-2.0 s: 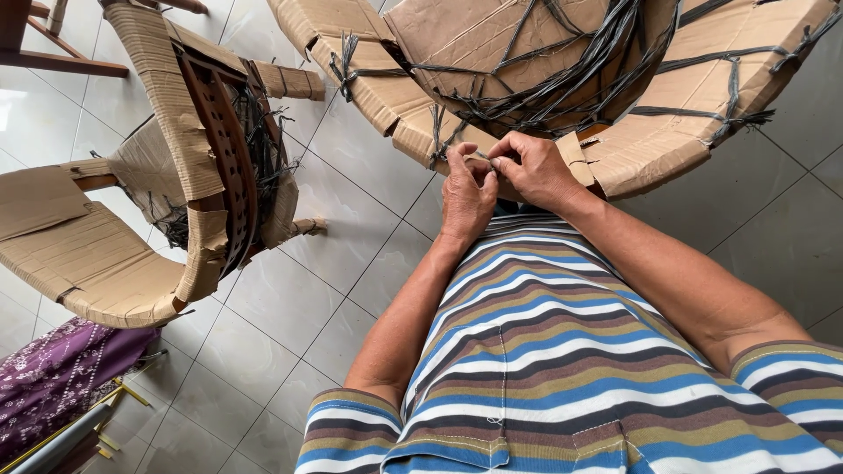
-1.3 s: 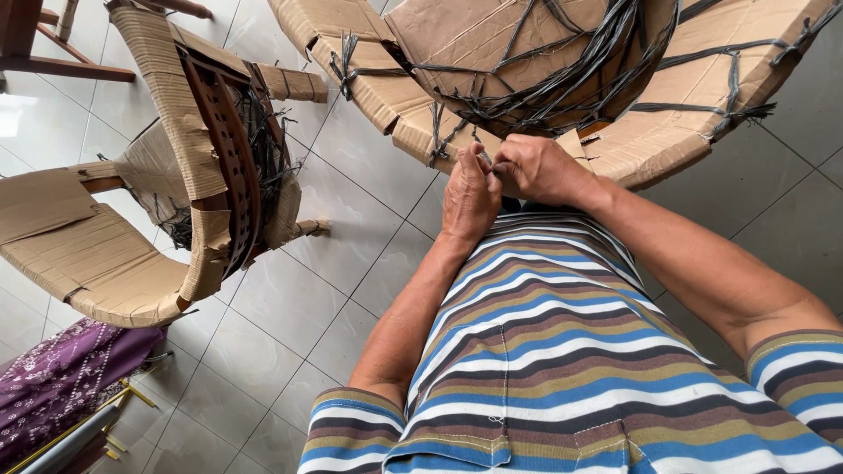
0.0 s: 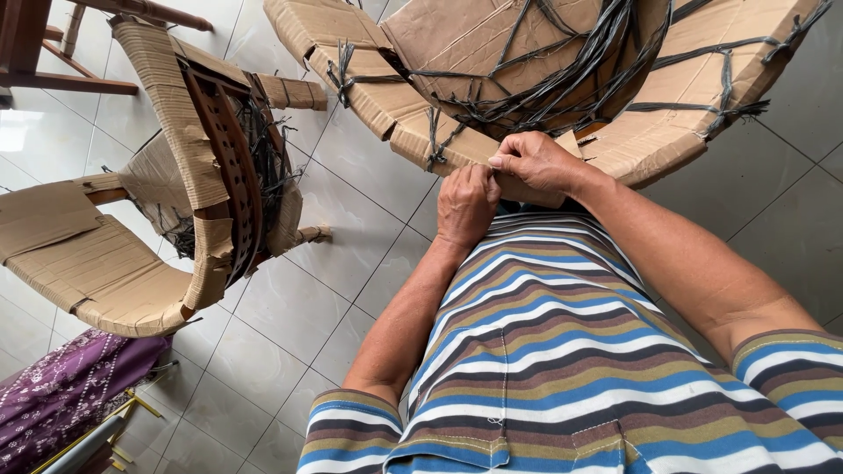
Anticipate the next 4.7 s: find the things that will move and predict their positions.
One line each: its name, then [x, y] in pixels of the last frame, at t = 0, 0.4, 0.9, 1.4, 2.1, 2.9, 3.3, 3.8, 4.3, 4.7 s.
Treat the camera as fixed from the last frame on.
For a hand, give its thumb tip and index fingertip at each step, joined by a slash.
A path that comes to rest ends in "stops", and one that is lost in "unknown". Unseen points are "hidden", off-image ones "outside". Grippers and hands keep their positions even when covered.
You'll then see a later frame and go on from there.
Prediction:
dark gray plastic string: hidden hidden hidden hidden hidden hidden hidden [580, 92] [579, 62] [632, 40]
left hand: [490, 178]/[485, 179] [491, 196]/[489, 197] [465, 230]/[464, 226] [476, 150]/[447, 166] [470, 152]/[446, 154] [463, 152]/[447, 164] [457, 148]/[444, 167] [454, 142]/[440, 161] stops
right hand: [490, 162]/[497, 166] [494, 151]/[505, 155] [534, 166]/[540, 167] [536, 159]/[541, 160] [535, 161]/[541, 163] [541, 164]/[536, 163] [565, 130]/[563, 135] [592, 107]/[586, 105] [591, 50]/[584, 60] [652, 30]/[637, 17]

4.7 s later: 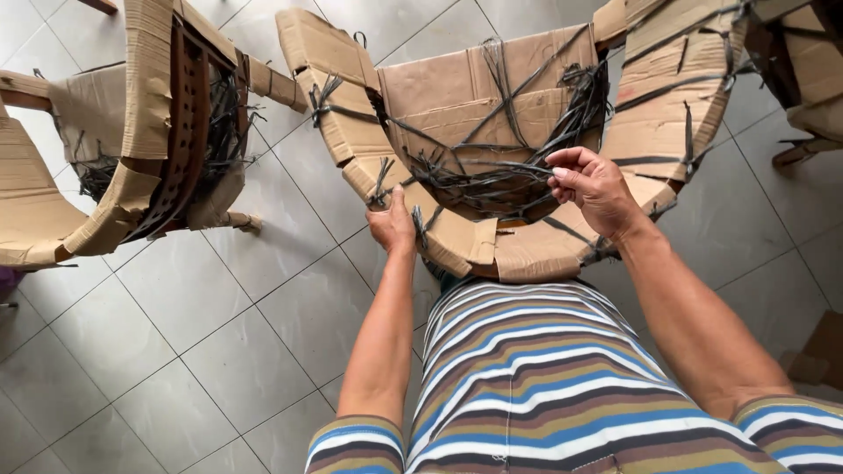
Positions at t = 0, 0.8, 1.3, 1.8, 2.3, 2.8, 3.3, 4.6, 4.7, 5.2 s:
dark gray plastic string: [543, 171] [499, 221] [486, 218] [483, 258] [476, 186] [459, 215] [465, 207] [447, 245] [447, 246] [449, 252]
left hand: [399, 191]/[379, 204] [438, 255]/[438, 276] [409, 260]/[406, 276] [431, 261]/[437, 271] [421, 264]/[429, 269] [434, 264]/[438, 273] [405, 275]/[411, 290] [453, 253]/[456, 253] [453, 254]/[457, 254] [441, 248]/[446, 258]
right hand: [556, 171]/[550, 157] [584, 170]/[583, 159] [572, 184]/[589, 152] [499, 256]/[493, 261] [488, 178]/[491, 185] [460, 214]/[462, 223] [481, 192]/[491, 204] [450, 233]/[442, 228] [448, 245]/[435, 236] [454, 257]/[451, 248]

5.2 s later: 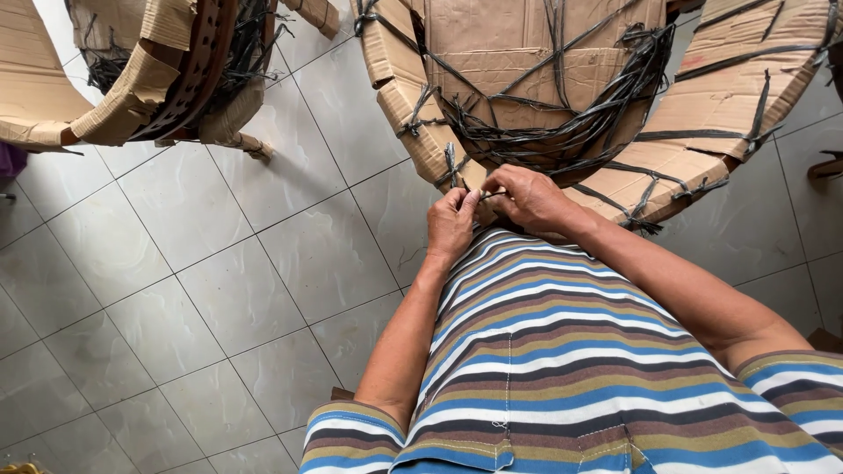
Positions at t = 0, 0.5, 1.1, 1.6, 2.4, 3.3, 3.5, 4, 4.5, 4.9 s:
left hand: [477, 190]/[478, 202] [463, 188]/[473, 205] [460, 193]/[471, 206] [465, 201]/[465, 197] [471, 221]/[466, 230] [497, 201]/[495, 192] [496, 198]/[495, 197] [485, 194]/[486, 194] [478, 196]/[470, 182] [484, 205]/[470, 178]
right hand: [491, 200]/[489, 190] [480, 208]/[477, 189] [480, 209]/[482, 209] [481, 209]/[483, 216] [493, 190]/[500, 192] [499, 188]/[506, 194] [494, 175]/[496, 183] [493, 192]/[491, 194] [487, 196]/[489, 193] [488, 192]/[485, 187]

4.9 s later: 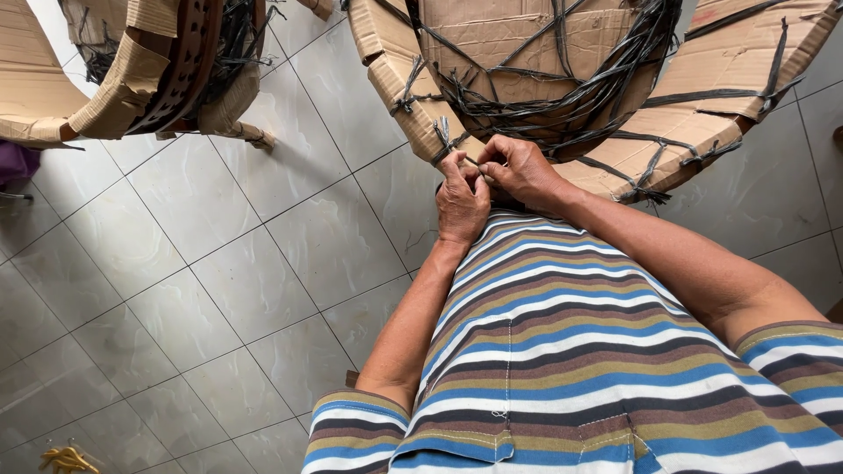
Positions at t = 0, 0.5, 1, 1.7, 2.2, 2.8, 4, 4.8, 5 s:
left hand: [480, 181]/[464, 153] [475, 180]/[460, 152] [471, 178]/[466, 158] [475, 177]/[480, 173] [479, 176]/[481, 173] [480, 175]/[475, 180] [471, 182]/[475, 179] [468, 183]/[472, 182] [469, 181]/[472, 172]

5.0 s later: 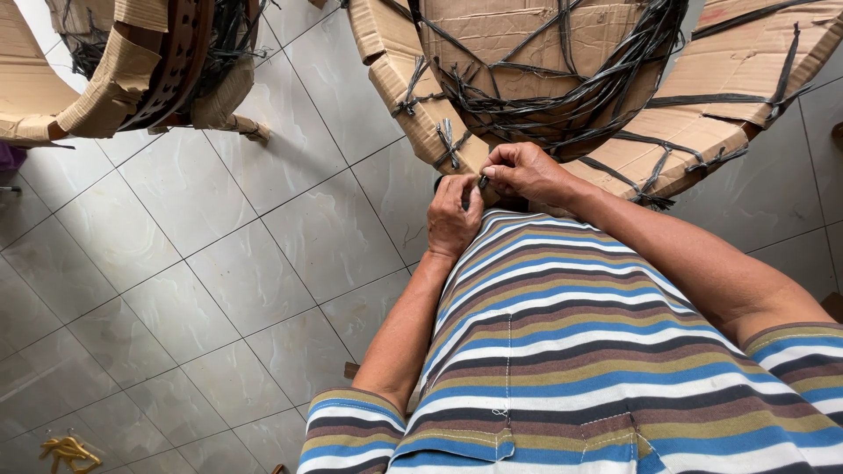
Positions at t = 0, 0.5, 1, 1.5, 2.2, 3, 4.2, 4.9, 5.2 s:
left hand: [472, 187]/[476, 178] [483, 180]/[487, 177] [484, 180]/[485, 178] [484, 177]/[487, 176] [492, 177]/[499, 179] [485, 170]/[492, 180] [484, 188]/[473, 163] [481, 180]/[482, 181] [481, 181]/[485, 182]
right hand: [485, 174]/[482, 173] [483, 167]/[482, 168] [489, 156]/[487, 156] [512, 147]/[511, 148] [486, 171]/[486, 166] [489, 179]/[489, 173] [489, 179]/[486, 176] [487, 183]/[487, 187] [487, 179]/[488, 185]

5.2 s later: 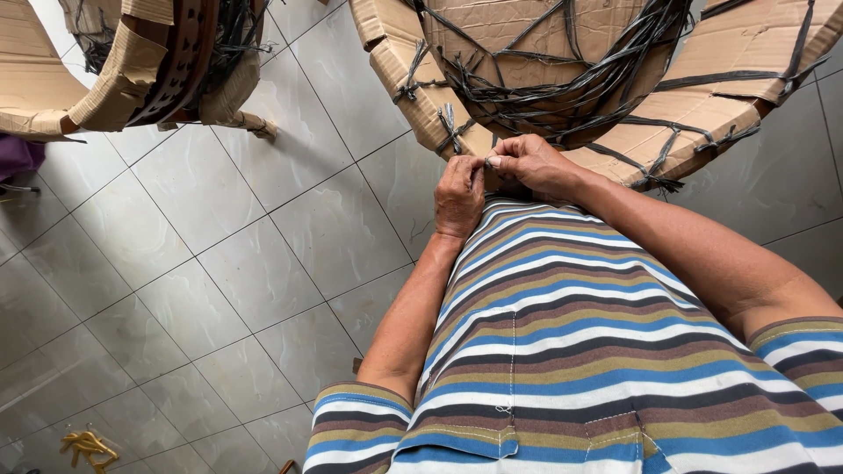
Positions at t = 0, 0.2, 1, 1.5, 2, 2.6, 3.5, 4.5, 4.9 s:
dark gray plastic string: hidden hidden hidden hidden hidden hidden [601, 60] [477, 159] [424, 174]
left hand: [480, 164]/[483, 165] [482, 169]/[483, 163] [475, 174]/[475, 173] [434, 150]/[410, 144] [438, 109]/[395, 102] [433, 105]/[391, 100] [426, 91]/[386, 101] [454, 178]/[457, 168] [366, 150]/[359, 137]
right hand: [486, 163]/[488, 169] [486, 164]/[487, 170] [500, 150]/[505, 155] [547, 153]/[545, 148] [534, 162]/[533, 159] [546, 152]/[546, 150] [602, 64]/[604, 62] [482, 227]/[462, 204] [504, 199]/[492, 176]

